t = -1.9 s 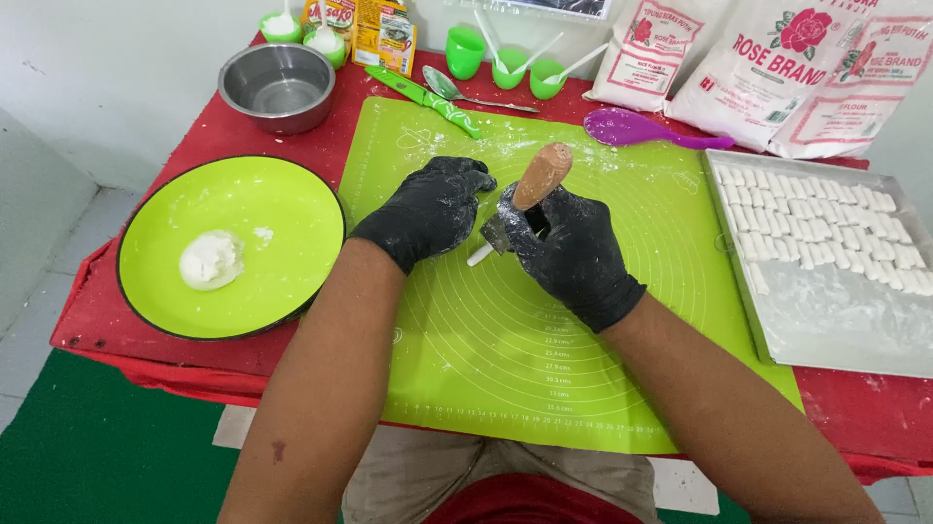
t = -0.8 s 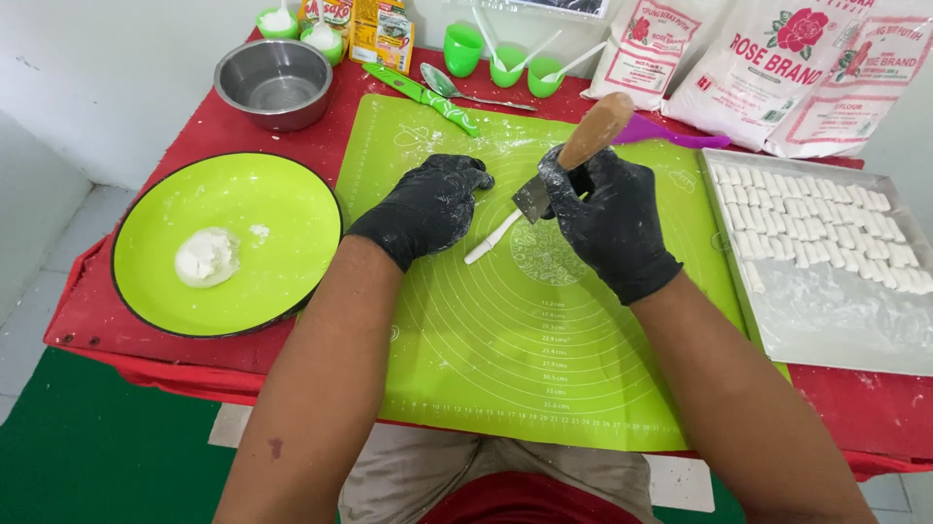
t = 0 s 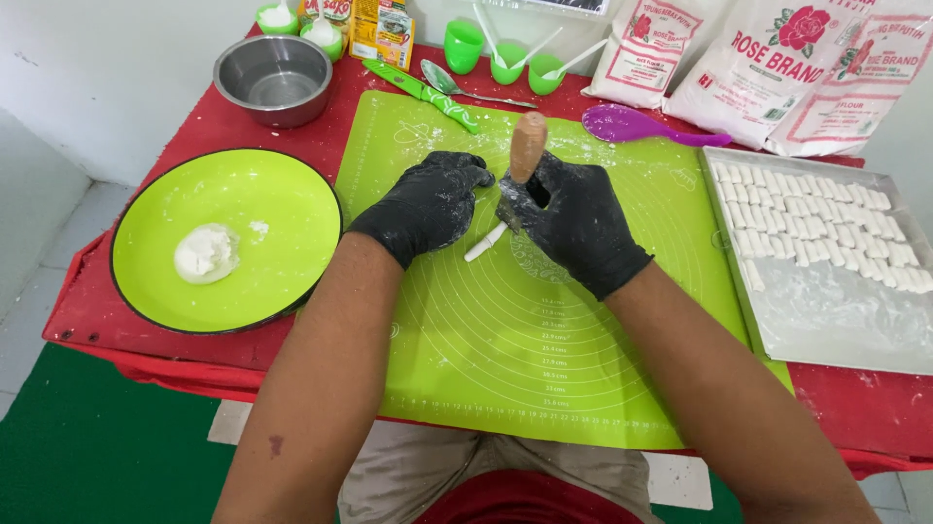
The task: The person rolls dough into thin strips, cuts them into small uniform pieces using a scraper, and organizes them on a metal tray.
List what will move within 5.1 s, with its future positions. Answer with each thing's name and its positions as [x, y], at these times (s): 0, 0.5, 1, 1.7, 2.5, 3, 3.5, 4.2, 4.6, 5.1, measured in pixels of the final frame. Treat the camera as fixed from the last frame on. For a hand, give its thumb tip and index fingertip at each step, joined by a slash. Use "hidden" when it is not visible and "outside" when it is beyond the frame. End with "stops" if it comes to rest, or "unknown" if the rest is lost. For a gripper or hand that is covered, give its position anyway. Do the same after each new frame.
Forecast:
metal scraper with wooden handle: [519, 178] [523, 178] [529, 176] [588, 157] [576, 165] [580, 159] [604, 119] [615, 203] [686, 228] [852, 317]
small white dough piece: [513, 215] [513, 215] [513, 215] [513, 215] [513, 212] [521, 196] [523, 117] [556, 158] [652, 187] [833, 282]
left hand: [469, 191]/[489, 182] [467, 194]/[487, 184] [470, 194]/[487, 183] [471, 200]/[492, 187] [471, 200]/[490, 183] [474, 199]/[492, 180] [541, 152]/[548, 173] [555, 196]/[568, 193] [555, 163]/[578, 189] [518, 141]/[543, 152]
right hand: [509, 184]/[523, 190] [511, 187]/[528, 195] [517, 182]/[529, 190] [574, 158]/[577, 172] [552, 171]/[556, 186] [561, 159]/[562, 174] [607, 124]/[595, 124] [600, 244]/[608, 190] [688, 254]/[679, 224] [878, 356]/[844, 296]

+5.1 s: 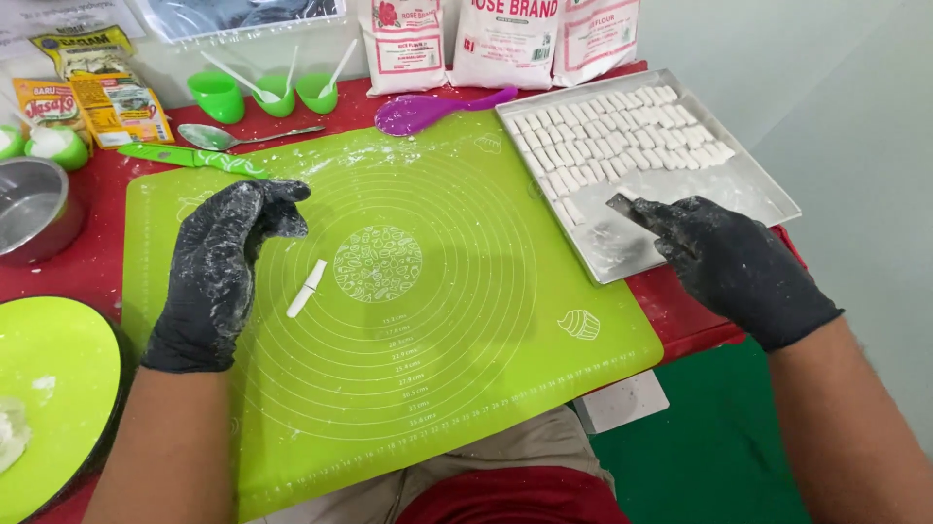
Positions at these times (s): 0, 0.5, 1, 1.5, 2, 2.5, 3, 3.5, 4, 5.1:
metal scraper with wooden handle: [647, 221] [620, 223] [613, 221] [618, 227] [625, 240] [645, 191] [631, 193] [628, 194] [627, 191] [615, 193]
small white dough piece: [627, 194] [596, 196] [590, 195] [592, 202] [597, 211] [597, 211] [598, 213] [596, 212] [593, 210] hidden
right hand: [680, 246]/[632, 206] [650, 244]/[600, 211] [636, 256]/[596, 204] [643, 266]/[602, 207] [652, 273]/[608, 226] [635, 230]/[625, 201] [615, 210]/[611, 198] [615, 213]/[612, 202] [614, 217]/[605, 200] [597, 216]/[607, 200]

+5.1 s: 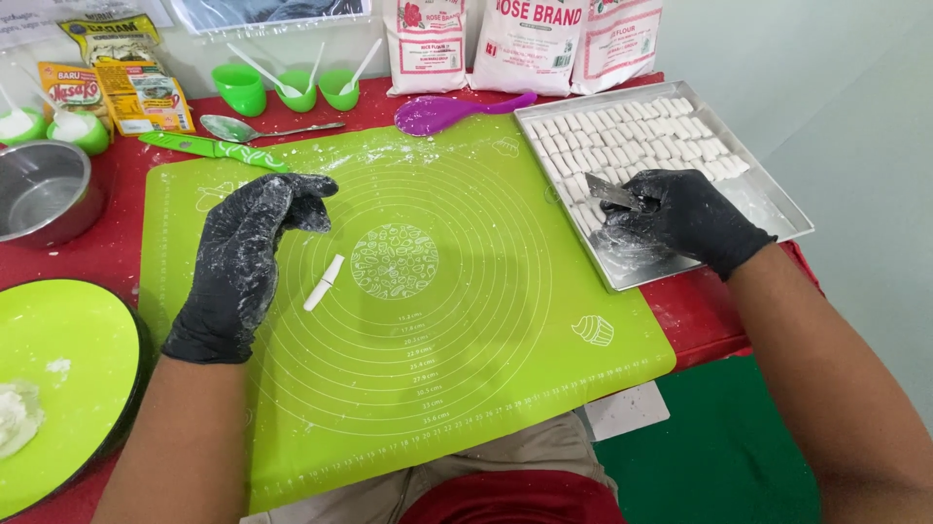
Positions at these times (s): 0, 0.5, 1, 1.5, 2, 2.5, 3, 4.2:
metal scraper with wooden handle: [630, 199] [627, 198] [550, 188] [378, 217] [366, 220] [365, 206] [365, 234] [624, 230]
small white dough piece: [334, 269] [334, 269] [334, 269] [334, 269] [334, 269] [334, 269] [334, 265] [595, 192]
left hand: [279, 178]/[320, 179] [282, 177]/[319, 181] [271, 189]/[289, 173] [307, 217]/[314, 214] [304, 216]/[313, 216] [305, 216]/[313, 215] [306, 218]/[314, 216] [305, 235]/[319, 216]
right hand: [611, 221]/[621, 206] [614, 221]/[616, 204] [559, 214]/[533, 181] [386, 226]/[377, 208] [368, 223]/[357, 216] [373, 210]/[362, 202] [371, 235]/[358, 225] [619, 255]/[616, 208]

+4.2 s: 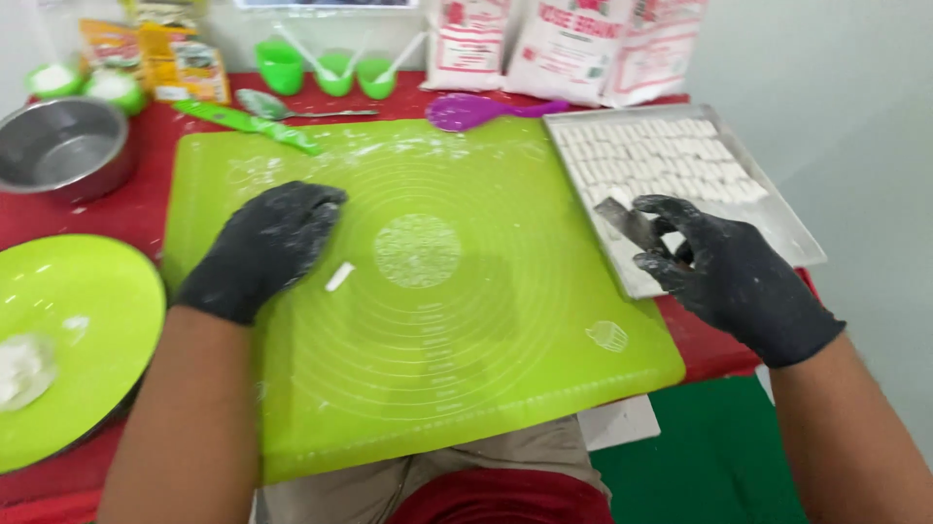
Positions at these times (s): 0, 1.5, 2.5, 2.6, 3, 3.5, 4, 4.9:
metal scraper with wooden handle: [646, 237] [658, 244] [663, 246] [665, 250] [690, 281] [703, 300] [706, 245] [645, 204]
small white dough piece: [621, 198] [643, 213] [643, 232] [643, 233] [643, 240] [652, 256] [656, 265] [656, 265]
right hand: [640, 262]/[639, 216] [658, 264]/[653, 232] [667, 271]/[653, 220] [664, 277]/[652, 223] [697, 296]/[665, 268] [730, 327]/[683, 285] [726, 280]/[673, 228] [630, 224]/[638, 205]

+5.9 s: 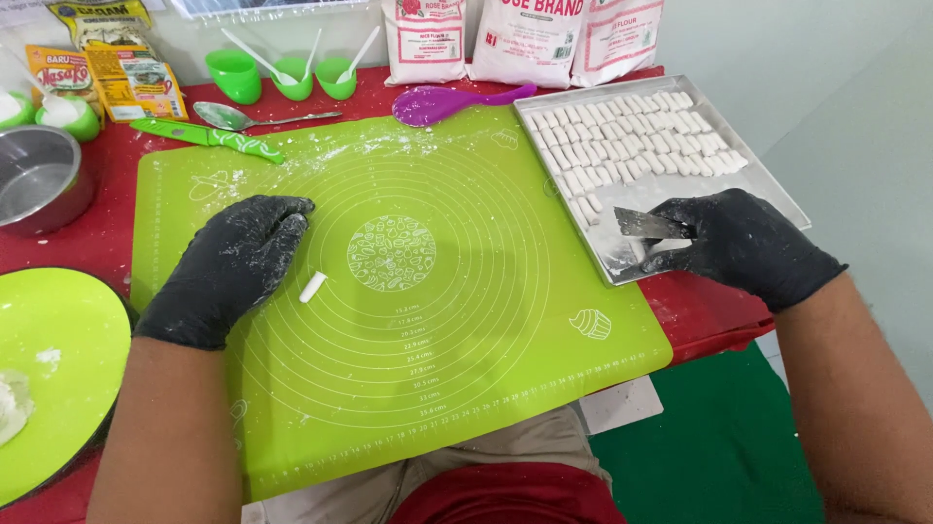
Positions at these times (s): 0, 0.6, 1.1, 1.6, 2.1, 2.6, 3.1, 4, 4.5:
metal scraper with wooden handle: [668, 229] [648, 202] [634, 187] [631, 185] [536, 214] [372, 222] [348, 235] [325, 262] [529, 221]
small white dough piece: [639, 252] [618, 217] [605, 201] [602, 197] hidden hidden hidden hidden hidden
small white dough piece: [312, 287] [312, 287] [312, 287] [312, 287] [312, 287] [312, 287] [312, 287] [297, 295] [481, 197]
left hand: [290, 230]/[304, 208] [294, 224]/[306, 209] [292, 226]/[303, 209] [291, 226]/[303, 207] [292, 220]/[301, 202] [262, 241]/[229, 204] [296, 358]/[256, 314] [272, 361]/[230, 323] [270, 362]/[241, 326]
right hand: [649, 267]/[639, 213] [630, 228]/[638, 197] [619, 212]/[623, 176] [615, 206]/[616, 166] [550, 262]/[506, 215] [381, 235]/[363, 216] [350, 237]/[337, 225] [331, 272]/[303, 259] [546, 244]/[519, 193]

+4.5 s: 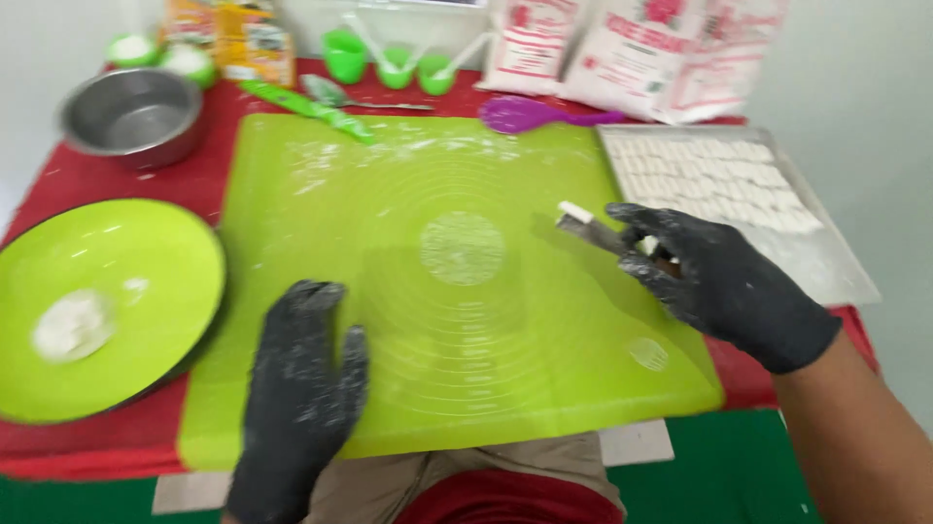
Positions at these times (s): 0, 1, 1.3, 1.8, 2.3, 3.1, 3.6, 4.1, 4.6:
metal scraper with wooden handle: [621, 245] [718, 275] [716, 277] [713, 291] [725, 299] [743, 231] [732, 229] [726, 226] [720, 222]
small white dough piece: [576, 213] [709, 245] [698, 247] [695, 256] [698, 261] [698, 261] [694, 256] [691, 250] [688, 237]
right hand: [635, 269]/[617, 215] [738, 310]/[712, 258] [731, 317]/[699, 255] [746, 331]/[702, 272] [750, 322]/[700, 280] [716, 279]/[743, 218] [706, 268]/[726, 235] [702, 265]/[727, 221] [697, 253]/[722, 240]

